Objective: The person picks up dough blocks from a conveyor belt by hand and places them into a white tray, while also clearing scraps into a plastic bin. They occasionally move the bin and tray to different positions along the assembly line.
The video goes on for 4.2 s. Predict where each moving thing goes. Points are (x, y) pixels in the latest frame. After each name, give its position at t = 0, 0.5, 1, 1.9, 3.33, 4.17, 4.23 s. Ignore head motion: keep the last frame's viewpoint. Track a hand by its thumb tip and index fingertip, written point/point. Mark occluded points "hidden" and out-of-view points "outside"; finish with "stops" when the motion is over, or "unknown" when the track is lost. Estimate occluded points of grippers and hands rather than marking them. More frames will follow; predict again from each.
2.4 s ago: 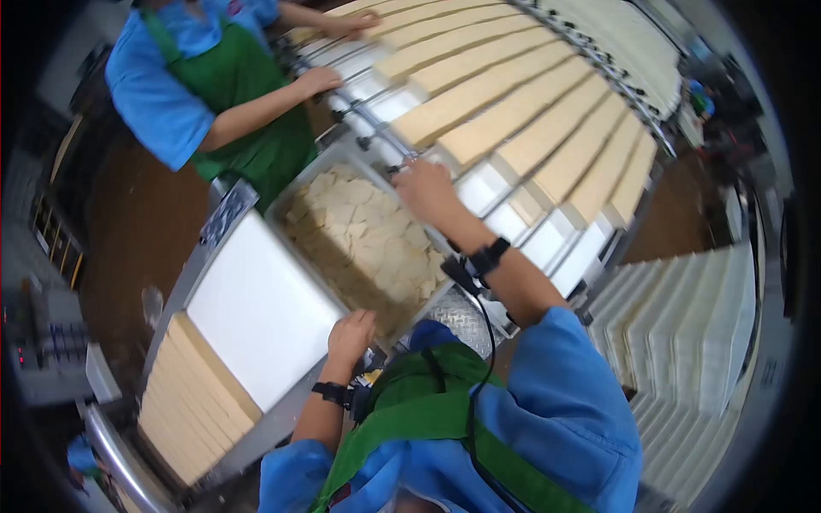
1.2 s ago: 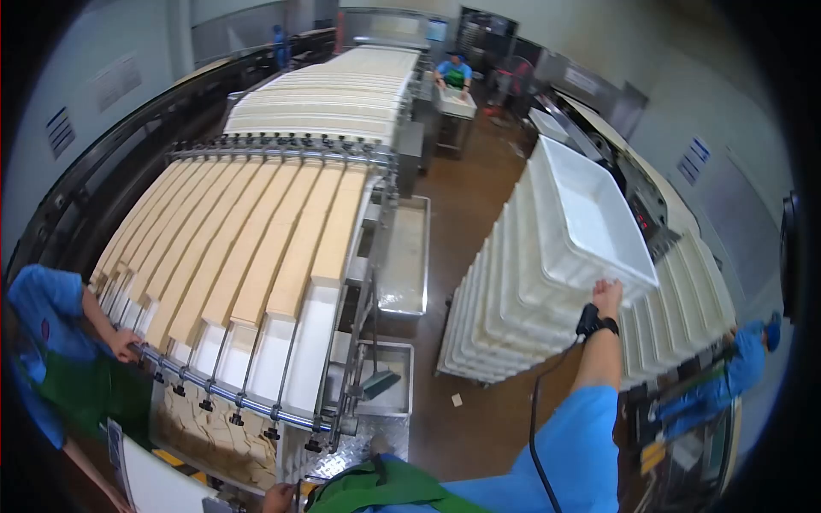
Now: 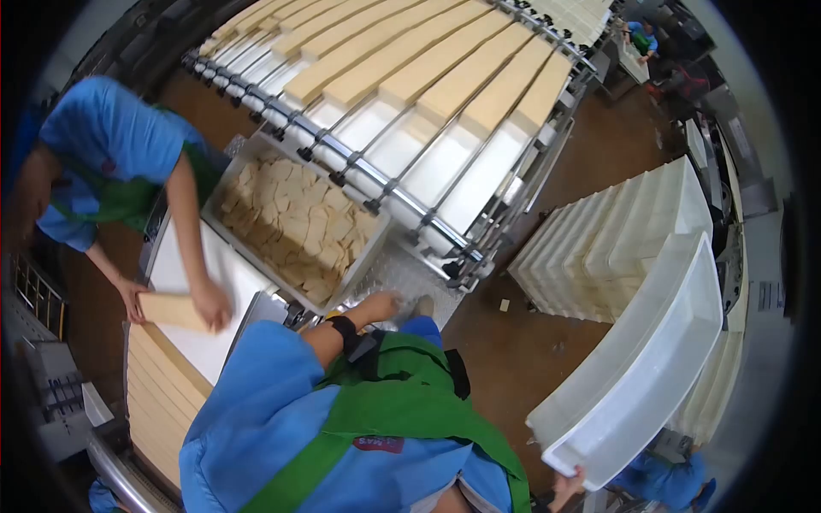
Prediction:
white plastic bin: (641, 366) (509, 377) (442, 300) (292, 220) (292, 223) (290, 215) (292, 209)
left hand: (399, 309)/(403, 301) (400, 336)/(403, 331) (356, 338)/(361, 323) (314, 317)/(311, 322) (308, 310)/(310, 319) (309, 322)/(317, 321) (312, 326)/(319, 329)
right hand: (578, 464)/(575, 455) (519, 483)/(516, 476) (508, 400)/(502, 389) (342, 263)/(368, 260) (344, 264)/(361, 262) (349, 258)/(358, 263) (349, 262)/(357, 268)

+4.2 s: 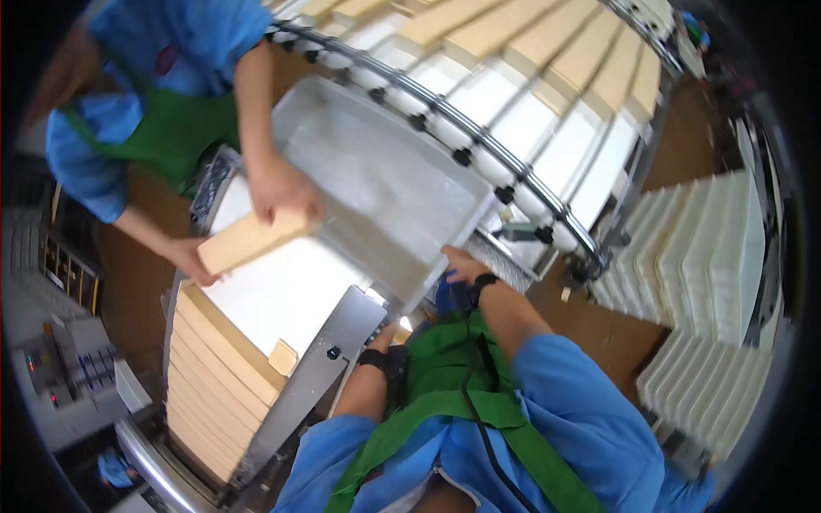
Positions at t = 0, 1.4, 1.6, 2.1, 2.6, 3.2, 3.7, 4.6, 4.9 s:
white plastic bin: (378, 186) (347, 171) stops
long beige dough block: (231, 340) (231, 340) (231, 340) (227, 333) (241, 269) (603, 181) (631, 139) (643, 105) (643, 105)
left hand: (392, 317)/(397, 319) (339, 366)/(343, 365) (280, 372)/(266, 388) (280, 360)/(266, 380) (286, 334)/(255, 338) (543, 262)/(562, 215) (598, 193)/(618, 176) (286, 340)/(275, 333) (269, 375)/(251, 394)
right hand: (441, 250)/(446, 255) (354, 231)/(366, 237) (287, 248)/(285, 239) (195, 310)/(184, 287) (229, 227)/(236, 183) (616, 123)/(629, 127) (622, 111)/(638, 106) (357, 229)/(340, 215) (248, 329)/(237, 320)

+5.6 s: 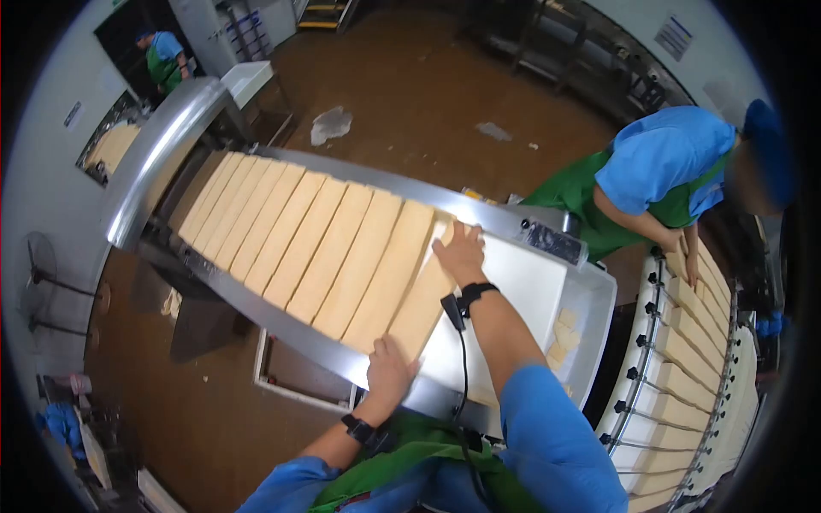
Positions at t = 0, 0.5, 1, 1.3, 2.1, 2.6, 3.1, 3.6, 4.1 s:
long beige dough block: (421, 301) (547, 359) (611, 490) (619, 488) (627, 488) stops
left hand: (419, 363)/(388, 336) (498, 391)/(494, 352) (584, 499)/(612, 485) (592, 501)/(610, 496) (574, 442)/(588, 422) (488, 413)/(494, 403) (513, 425)/(529, 403) (511, 429)/(529, 407) (514, 413)/(521, 400)
right hand: (438, 244)/(462, 224) (583, 333)/(609, 337) (638, 481)/(635, 490) (641, 479)/(642, 483) (614, 466)/(616, 459) (581, 436)/(586, 431) (596, 426)/(603, 421) stops

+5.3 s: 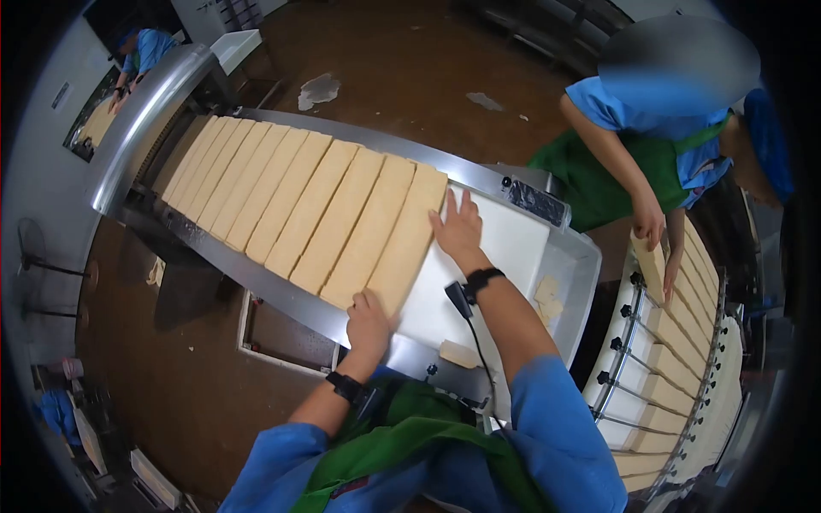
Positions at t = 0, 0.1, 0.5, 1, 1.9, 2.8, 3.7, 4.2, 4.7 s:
long beige dough block: (407, 244) (405, 241) (456, 263) (613, 386) (637, 449) stops
left hand: (398, 317)/(366, 293) (399, 318)/(366, 293) (416, 325)/(396, 290) (534, 378)/(558, 344) (597, 447)/(617, 432) (505, 384)/(505, 381) (523, 380)/(529, 375) (375, 311)/(341, 296) (391, 308)/(357, 294)
right hand: (432, 216)/(454, 193) (418, 197)/(436, 174) (476, 217)/(506, 208) (625, 371)/(632, 386) (637, 438)/(638, 443) (579, 403)/(597, 386) (574, 400)/(587, 386) (562, 376)/(564, 373) (443, 254)/(463, 229)

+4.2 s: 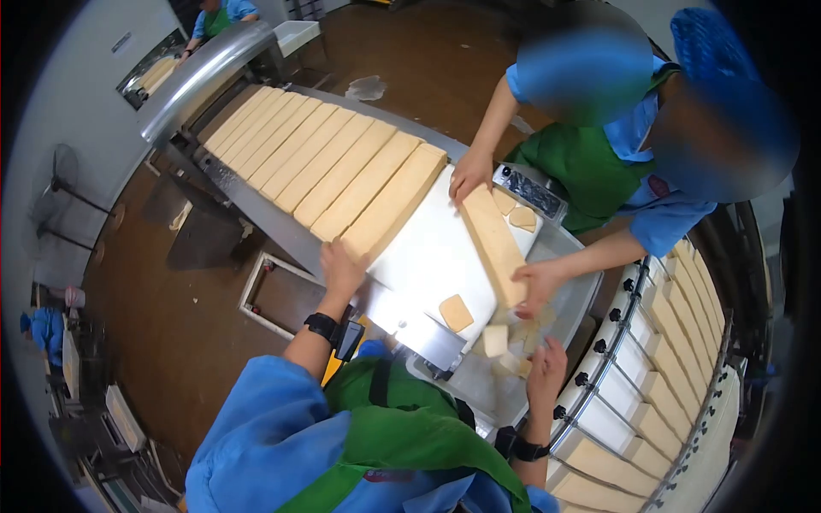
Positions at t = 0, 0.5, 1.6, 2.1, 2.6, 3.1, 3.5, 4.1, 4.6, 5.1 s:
long beige dough block: (395, 205) (395, 205) (546, 325) (598, 417) (593, 416) (624, 445) stops
long beige dough block: (366, 187) (366, 187) (366, 187) (366, 187) (366, 187) (366, 187) (366, 187) (429, 228) (520, 304) (608, 378)
left hand: (365, 257)/(338, 237) (380, 257)/(352, 237) (482, 322)/(502, 284) (585, 418)/(613, 399) (582, 392)/(602, 373) (400, 269)/(372, 247) (388, 258)/(362, 238) (397, 269)/(376, 241) (473, 311)/(486, 271) (597, 377)/(624, 356)
right hand: (532, 354)/(535, 352) (437, 221)/(458, 203) (589, 330)/(606, 353) (626, 432)/(626, 445) (621, 418)/(630, 431) (555, 326)/(570, 315) (454, 222)/(477, 206) (457, 183)/(483, 178) (573, 301)/(593, 322) (638, 399)/(639, 412)

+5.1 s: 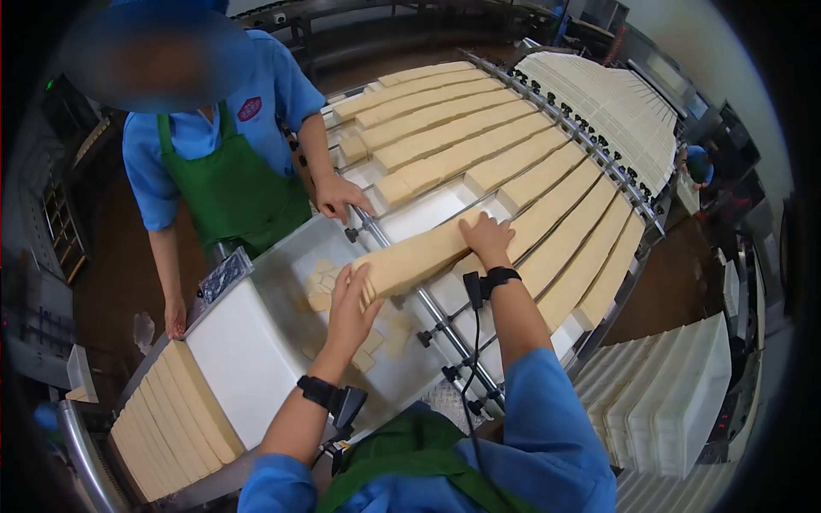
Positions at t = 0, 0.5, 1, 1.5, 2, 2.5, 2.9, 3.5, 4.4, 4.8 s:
long beige dough block: (417, 258) (458, 238) (469, 233) stops
left hand: (379, 301)/(364, 265) (377, 287)/(370, 262) (333, 415)/(331, 410) (339, 405)/(342, 403) stops
right hand: (462, 220)/(485, 216) (405, 271)/(404, 251) (383, 297)/(375, 279) (388, 299)/(386, 298) (386, 298)/(384, 297) (371, 308)/(385, 301) stops

